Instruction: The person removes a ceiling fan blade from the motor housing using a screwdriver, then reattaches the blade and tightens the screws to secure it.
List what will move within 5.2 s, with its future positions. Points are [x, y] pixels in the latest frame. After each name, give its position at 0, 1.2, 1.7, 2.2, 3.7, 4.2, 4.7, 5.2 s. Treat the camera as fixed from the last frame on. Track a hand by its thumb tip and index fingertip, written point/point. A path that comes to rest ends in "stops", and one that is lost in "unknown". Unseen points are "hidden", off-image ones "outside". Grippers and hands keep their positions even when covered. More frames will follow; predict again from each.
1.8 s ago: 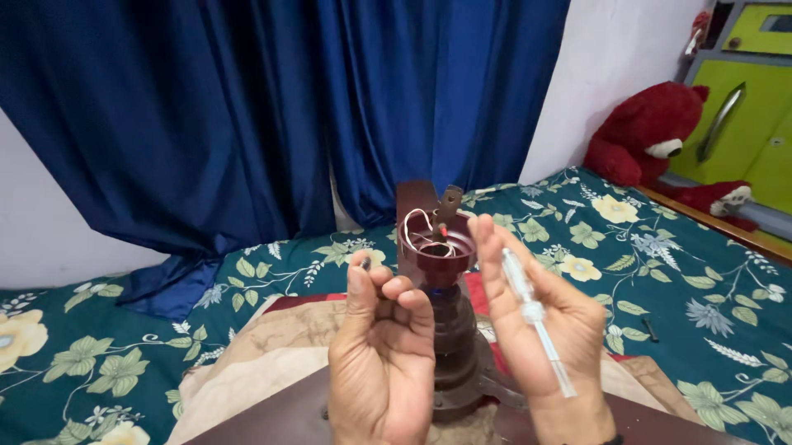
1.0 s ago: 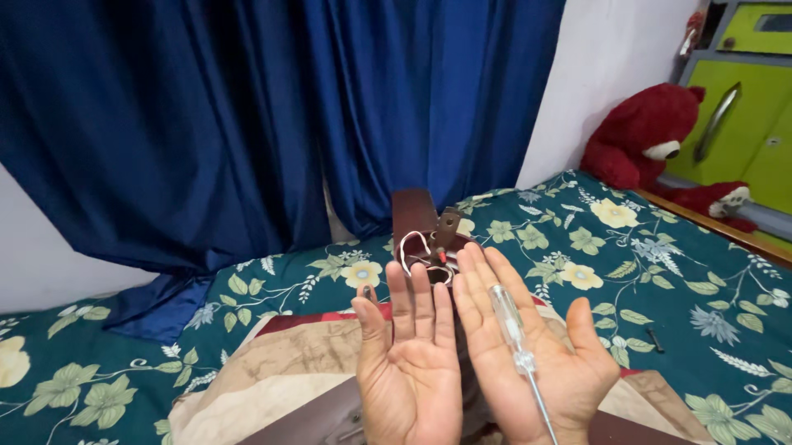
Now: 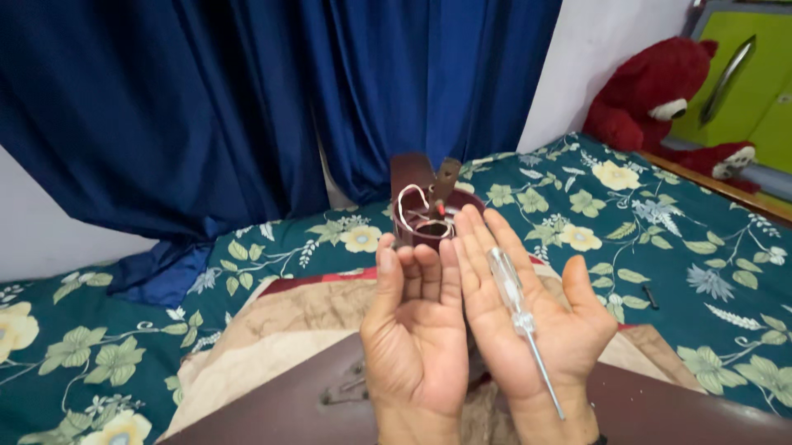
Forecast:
clear-handled tester screwdriver: [525, 325] [495, 336] [505, 360] [526, 377] [522, 386] stops
small dark screw: hidden [449, 239] [463, 253] [512, 264] [504, 265] stops
left hand: [382, 260]/[389, 239] [449, 253]/[447, 236] [393, 243]/[420, 235] [257, 333]/[380, 221] [285, 319]/[396, 229] [287, 321]/[398, 231] [289, 321]/[399, 231] [294, 318]/[400, 233]
right hand: [583, 248]/[480, 209] [482, 245]/[454, 233] [485, 253]/[461, 265] [521, 277]/[510, 273] [519, 277]/[502, 271] stops

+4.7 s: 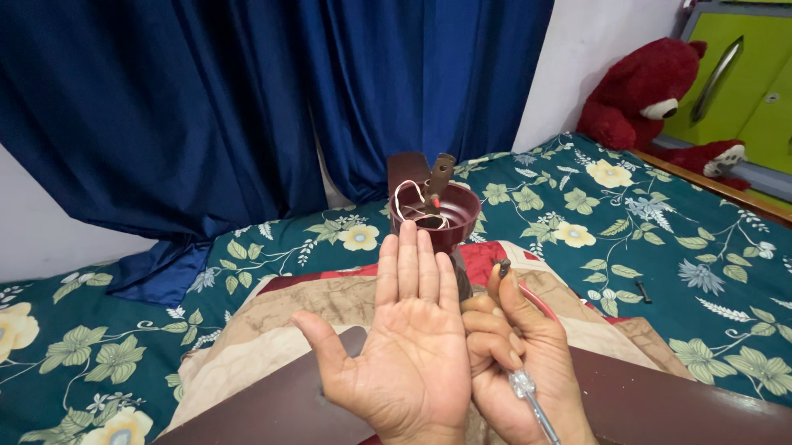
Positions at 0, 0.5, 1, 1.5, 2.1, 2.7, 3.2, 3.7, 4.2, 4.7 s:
clear-handled tester screwdriver: [522, 384] [523, 386] [511, 386] [513, 391] [518, 371] [540, 374] [535, 376] stops
small dark screw: [505, 267] [503, 269] [480, 276] hidden hidden [404, 278] [400, 307] [396, 336] [403, 341] [404, 342]
left hand: [290, 317]/[399, 230] [296, 314]/[400, 232] [461, 272]/[472, 259] [479, 278]/[487, 269] [396, 272]/[423, 259] [386, 282]/[396, 267] [384, 280]/[398, 273] [327, 301]/[408, 244] [322, 310]/[415, 252] [323, 312]/[414, 252]
right hand: [517, 279]/[500, 273] [516, 279]/[501, 274] [498, 284]/[480, 279] [500, 287]/[483, 284] [511, 293]/[494, 244] [588, 274]/[485, 238] [573, 272]/[478, 239] [582, 280]/[480, 244] stops

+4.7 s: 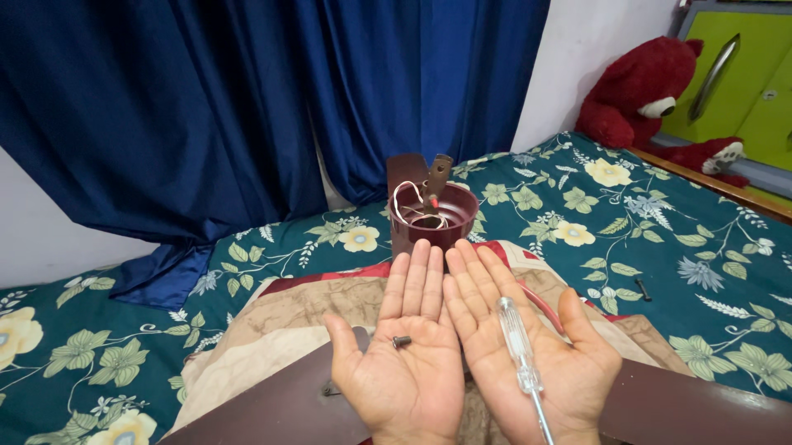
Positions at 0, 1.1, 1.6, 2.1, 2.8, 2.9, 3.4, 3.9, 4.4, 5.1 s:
small dark screw: [401, 341] [400, 341] [399, 347] [400, 345] [398, 346] [399, 347] [395, 347] [394, 346] [393, 344] [500, 343]
left hand: [321, 312]/[410, 251] [322, 307]/[407, 248] [319, 307]/[410, 249] [323, 312]/[409, 255] [320, 312]/[407, 256] [320, 312]/[405, 253] [318, 309]/[400, 253] [317, 311]/[400, 256] [314, 308]/[399, 252] [290, 315]/[401, 244]
right hand: [574, 281]/[473, 247] [568, 280]/[472, 248] [567, 283]/[470, 250] [563, 284]/[468, 253] [561, 282]/[468, 250] [560, 284]/[468, 252] [551, 285]/[466, 255] [550, 287]/[465, 257] [552, 284]/[465, 254] [562, 286]/[474, 251]

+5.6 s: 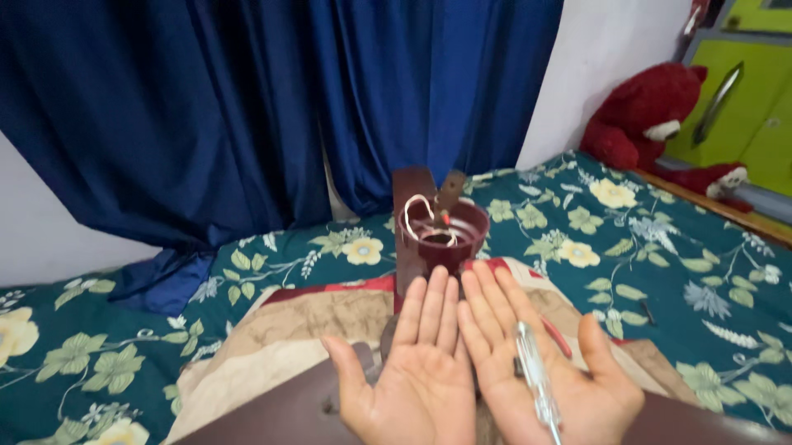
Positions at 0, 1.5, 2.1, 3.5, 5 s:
clear-handled tester screwdriver: [546, 407] [474, 411] [523, 422] [536, 391] [508, 413]
small dark screw: [519, 367] [471, 360] hidden [562, 389] hidden
left hand: [322, 340]/[430, 276] [461, 335]/[455, 284] [465, 298]/[444, 258] [519, 336]/[516, 338] [460, 348]/[489, 353]
right hand: [598, 311]/[486, 269] [603, 324]/[520, 255] [547, 323]/[492, 290] [623, 374]/[554, 346] [498, 372]/[499, 337]

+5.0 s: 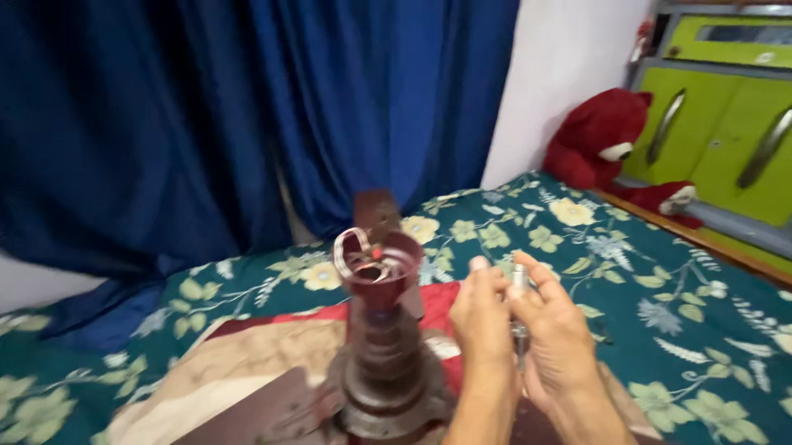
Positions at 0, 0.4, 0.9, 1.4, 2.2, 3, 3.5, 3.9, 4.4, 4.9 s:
clear-handled tester screwdriver: [520, 328] [446, 288] [396, 234] [372, 270] [489, 167] [605, 133] [637, 30] [615, 44] [579, 113] [588, 77]
maroon fan blade: [247, 418] [247, 418] [237, 366] [222, 366] outside outside outside outside outside hidden
left hand: [476, 267]/[504, 273] [388, 237]/[409, 235] [376, 339]/[393, 341] [362, 342]/[347, 333] [297, 99]/[315, 80] [455, 10]/[468, 70] outside [481, 6]/outside [490, 23]/[483, 18] [473, 60]/[458, 43]
right hand: [514, 290]/[516, 259] [426, 241]/[426, 224] [397, 242]/[384, 213] [380, 279]/[375, 265] [457, 125]/[457, 109] [588, 97]/[584, 94] [610, 1]/[612, 3] [592, 19]/[591, 16] [586, 52]/[581, 46] [566, 46]/[568, 33]

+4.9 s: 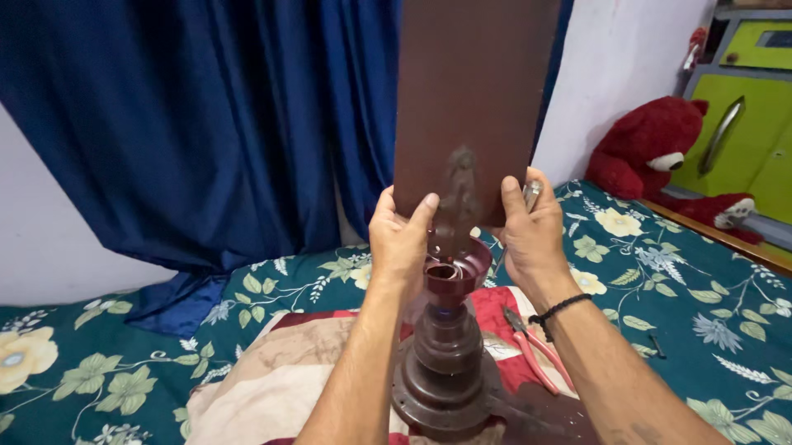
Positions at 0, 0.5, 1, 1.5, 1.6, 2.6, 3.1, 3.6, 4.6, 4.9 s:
clear-handled tester screwdriver: [530, 200] [513, 214] [513, 206] [499, 231] [499, 236] [504, 227] stops
maroon fan blade: [473, 74] [486, 80] [458, 80] [463, 88] [462, 96] [438, 107] [440, 107] [436, 82] [433, 91] [433, 95]
left hand: [432, 190]/[421, 175] [432, 190]/[418, 168] [410, 193]/[414, 189] [376, 186]/[411, 178] [374, 185]/[407, 183] [367, 204]/[396, 188] [368, 210]/[395, 197] [370, 212]/[394, 199] stops
right hand: [508, 178]/[508, 166] [505, 176]/[502, 166] [496, 182]/[490, 176] [500, 189]/[498, 189] [499, 190]/[500, 191] [489, 198]/[482, 199] stops

